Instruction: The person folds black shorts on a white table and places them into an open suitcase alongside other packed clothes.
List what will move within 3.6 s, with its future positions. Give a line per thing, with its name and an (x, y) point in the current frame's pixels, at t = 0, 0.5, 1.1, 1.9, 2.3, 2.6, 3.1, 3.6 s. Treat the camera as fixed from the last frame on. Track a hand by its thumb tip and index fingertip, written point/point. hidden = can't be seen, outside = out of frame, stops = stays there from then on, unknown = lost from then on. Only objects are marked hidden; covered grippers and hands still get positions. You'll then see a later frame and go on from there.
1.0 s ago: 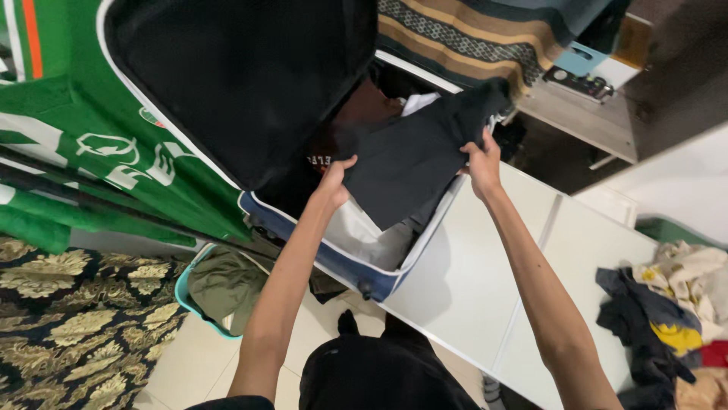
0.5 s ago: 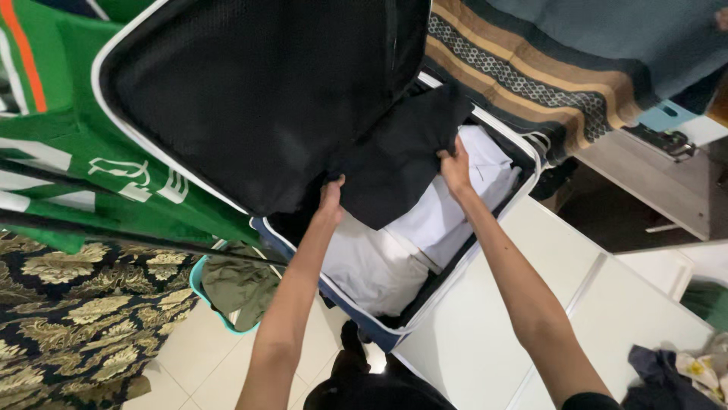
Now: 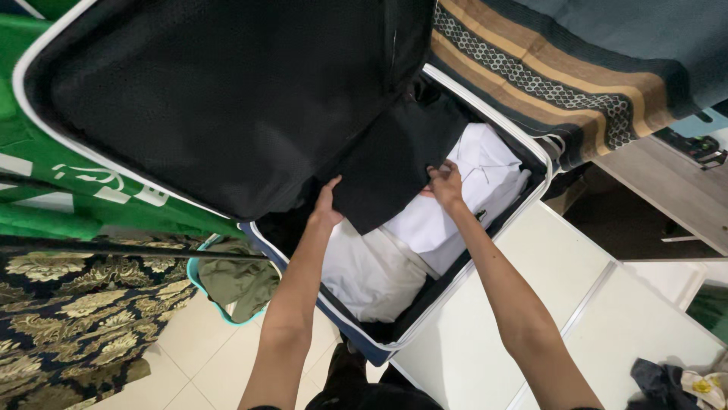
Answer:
left hand: (340, 175)/(351, 180) (339, 173)/(353, 178) (347, 170)/(338, 180) (392, 212)/(382, 171) (390, 214)/(373, 167) (390, 212)/(373, 167) (389, 211)/(371, 175) (376, 225)/(370, 198)
right hand: (431, 168)/(442, 161) (433, 142)/(435, 141) (441, 144)/(451, 123) (408, 184)/(425, 150) (401, 182)/(412, 145) (399, 182)/(410, 146) (406, 196)/(417, 167) (409, 230)/(412, 203)

